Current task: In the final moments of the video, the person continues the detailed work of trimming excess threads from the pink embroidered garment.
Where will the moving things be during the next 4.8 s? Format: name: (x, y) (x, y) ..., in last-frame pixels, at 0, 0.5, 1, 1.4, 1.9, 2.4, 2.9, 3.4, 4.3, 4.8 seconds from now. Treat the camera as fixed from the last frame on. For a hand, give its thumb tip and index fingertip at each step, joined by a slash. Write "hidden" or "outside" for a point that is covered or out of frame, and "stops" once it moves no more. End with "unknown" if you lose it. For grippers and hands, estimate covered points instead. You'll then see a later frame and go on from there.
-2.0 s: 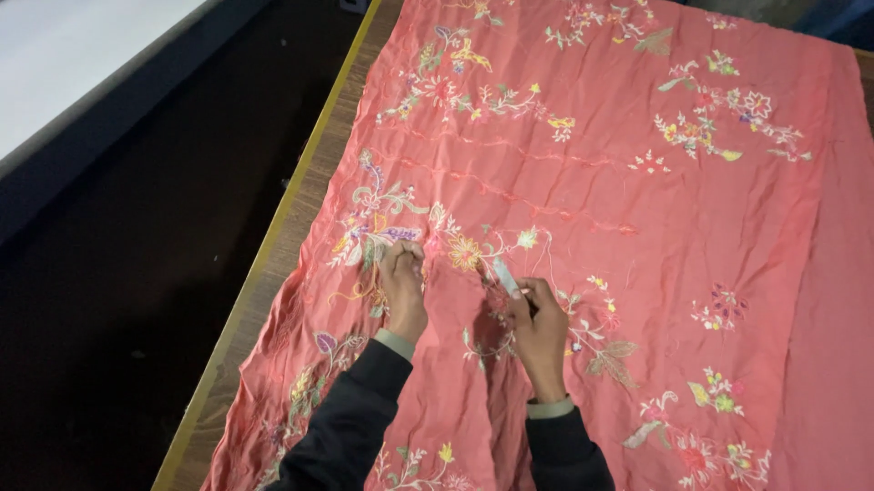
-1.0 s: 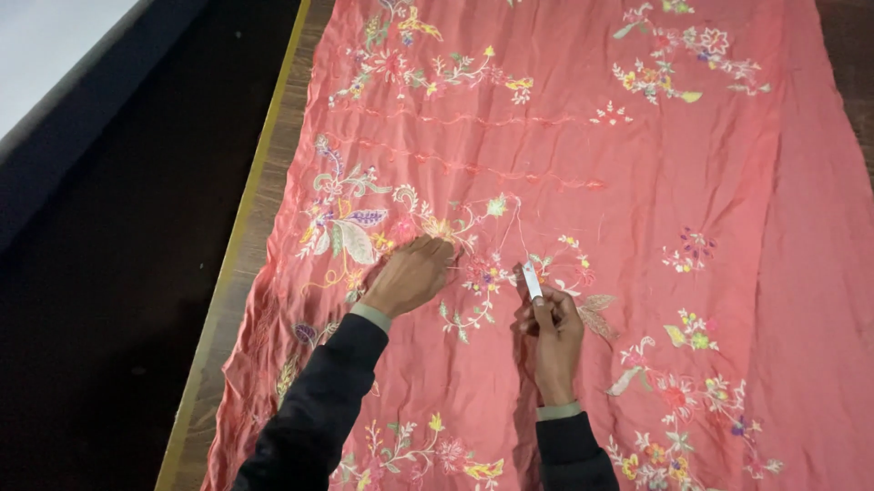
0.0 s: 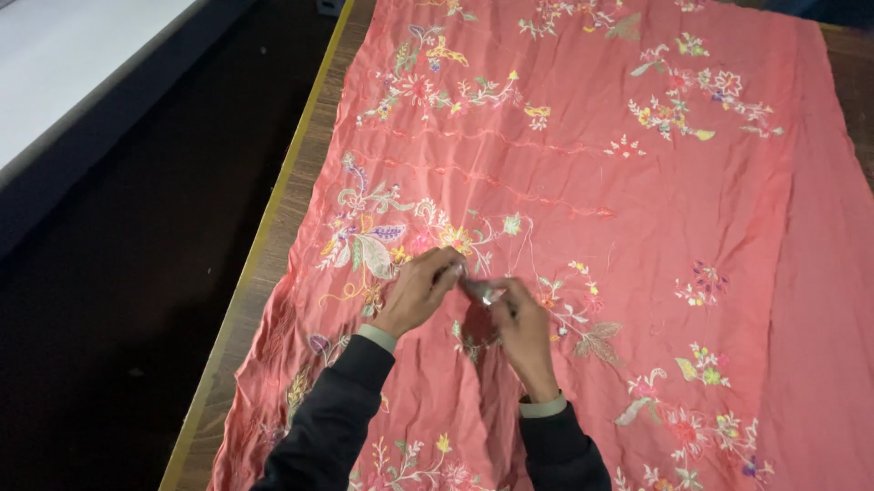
small metal blade: (478, 291) (447, 268) (498, 278) (439, 257) (429, 239) (469, 262) (396, 165) (395, 170) (362, 184) (361, 193)
pink embroidered garment: (567, 236) (568, 233) (574, 238) (568, 235) (565, 235) (567, 240) (559, 226) (558, 223) (545, 221) (544, 220)
left hand: (458, 266)/(461, 268) (409, 239)/(417, 239) (426, 249)/(427, 244) (421, 238)/(421, 234) (408, 246)/(408, 249) (377, 208)/(375, 203) (381, 206)/(375, 204) (374, 204)/(372, 202) (358, 198)/(358, 196) (344, 208)/(340, 202)
right hand: (495, 300)/(486, 286) (457, 274)/(455, 263) (506, 295)/(506, 280) (449, 260)/(444, 255) (437, 249)/(431, 233) (480, 281)/(478, 266) (414, 178)/(413, 178) (407, 182)/(410, 180) (373, 197)/(371, 191) (371, 207)/(366, 200)

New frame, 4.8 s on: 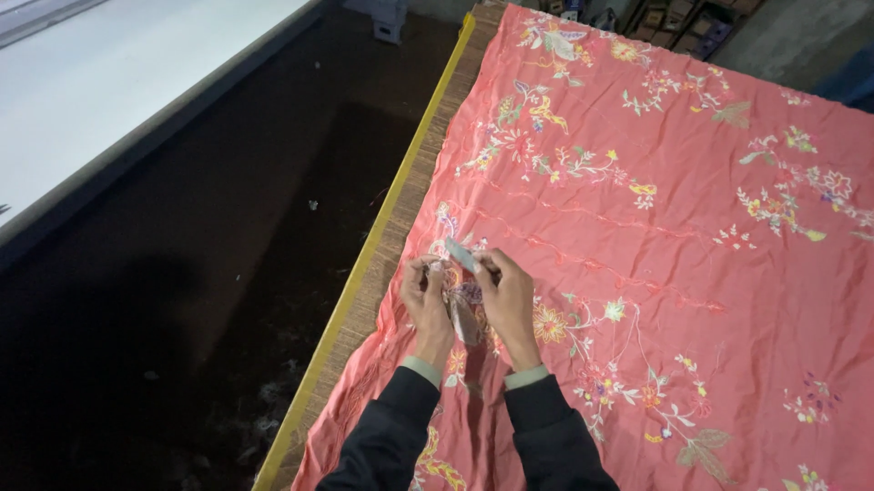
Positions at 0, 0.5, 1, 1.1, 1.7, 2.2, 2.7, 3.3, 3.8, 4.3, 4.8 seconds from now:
small metal blade: (462, 255) (461, 295) (532, 309) (540, 310) (535, 292) (466, 316) (558, 391) (675, 457) outside outside outside
pink embroidered garment: (675, 323) (671, 328) (672, 323) (672, 323) (667, 320) (672, 324) (669, 322) (669, 322) (690, 338) (664, 320) (733, 358)
clump of white threads: (434, 267) (434, 283) (452, 294) (456, 297) (475, 309) (444, 307) (209, 316) hidden hidden hidden hidden
left hand: (439, 267)/(436, 260) (440, 276)/(440, 271) (470, 288)/(474, 287) (465, 296)/(469, 293) (480, 312)/(489, 306) (439, 302)/(445, 296) (173, 298)/(188, 247) (409, 374)/(417, 328) (454, 392)/(443, 351) (429, 373)/(412, 329) outside
right hand: (470, 271)/(465, 262) (476, 293)/(469, 286) (546, 330)/(543, 322) (554, 330)/(551, 321) (537, 315)/(537, 303) (463, 314)/(461, 301) (568, 421)/(567, 406) (679, 489)/outside outside outside outside

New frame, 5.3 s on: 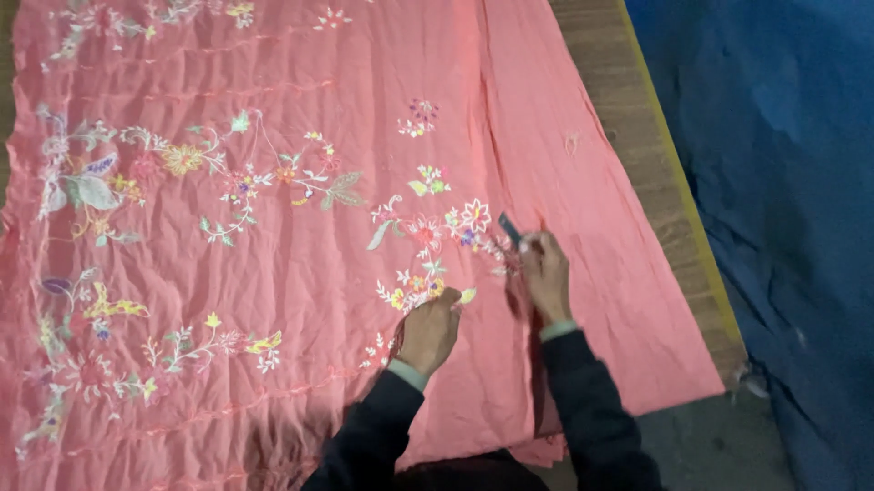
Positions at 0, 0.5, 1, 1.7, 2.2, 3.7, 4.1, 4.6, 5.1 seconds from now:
small metal blade: (509, 229) (469, 247) (399, 317) (484, 276) (483, 276) (442, 294) (448, 302) (472, 272) (512, 234)
left hand: (458, 307)/(459, 302) (446, 329)/(459, 326) (435, 340)/(437, 355) (436, 291)/(437, 283) (440, 293)/(439, 292) (433, 312)/(432, 311) (433, 324)/(431, 325) (433, 270)/(433, 273) (468, 238)/(463, 236)
right hand: (522, 244)/(521, 240) (488, 262)/(489, 259) (421, 313)/(415, 307) (493, 292)/(493, 287) (493, 291)/(492, 287) (460, 298)/(449, 292) (463, 308)/(454, 301) (491, 280)/(485, 276) (524, 246)/(520, 244)

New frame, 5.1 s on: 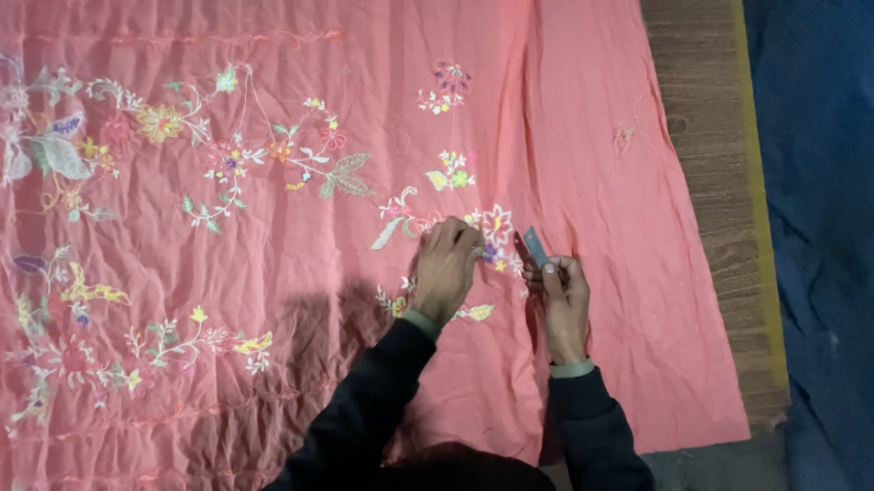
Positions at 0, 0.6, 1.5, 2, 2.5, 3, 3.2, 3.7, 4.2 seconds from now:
small metal blade: (535, 248) (491, 214) (460, 274) (479, 237) (470, 217) (434, 247) (452, 266) (552, 191) (482, 79)
left hand: (484, 247)/(478, 244) (469, 238)/(473, 236) (454, 231)/(452, 222) (449, 235)/(445, 230) (435, 226)/(418, 223) (418, 235)/(398, 235) (408, 227)/(401, 219) (438, 129)/(439, 131) (436, 121)/(438, 122)
right hand: (548, 265)/(544, 261) (502, 234)/(498, 232) (475, 288)/(472, 284) (492, 258)/(489, 250) (481, 240)/(480, 233) (447, 256)/(438, 248) (467, 277)/(459, 266) (558, 209)/(559, 204) (490, 98)/(487, 96)

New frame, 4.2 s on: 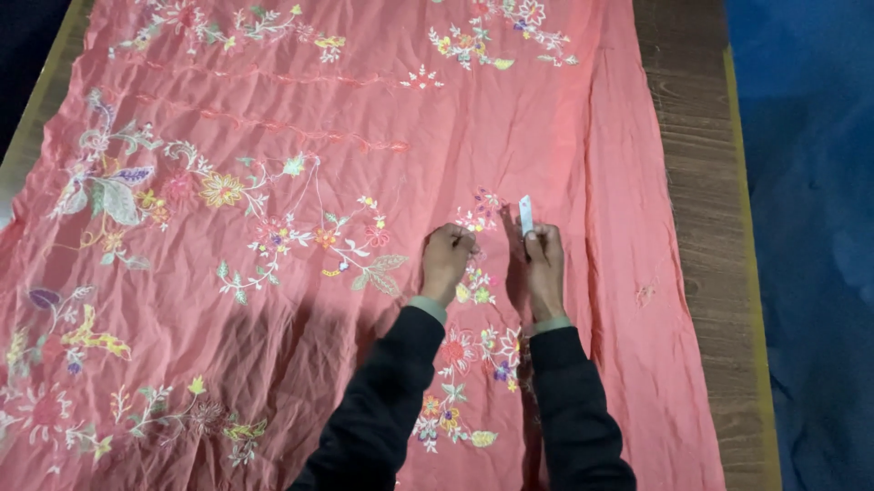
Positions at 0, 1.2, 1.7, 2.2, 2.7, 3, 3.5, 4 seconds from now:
small metal blade: (526, 217) (499, 267) (456, 310) (383, 243) (336, 145) (289, 142) (300, 153) (305, 177)
pink embroidered garment: (365, 169) (359, 172) (366, 172) (366, 170) (341, 155) (332, 154) (319, 146) (319, 146)
left hand: (472, 237)/(474, 238) (492, 265)/(494, 261) (323, 212)/(327, 202) (312, 176)/(313, 181) (296, 169)/(308, 166) (293, 175)/(307, 173) (247, 191)/(262, 183) (252, 190)/(271, 189)
right hand: (530, 234)/(527, 232) (501, 271)/(500, 266) (473, 327)/(469, 328) (399, 257)/(396, 262) (352, 155)/(351, 154) (306, 146)/(306, 142) (317, 163)/(310, 156) (321, 199)/(315, 195)

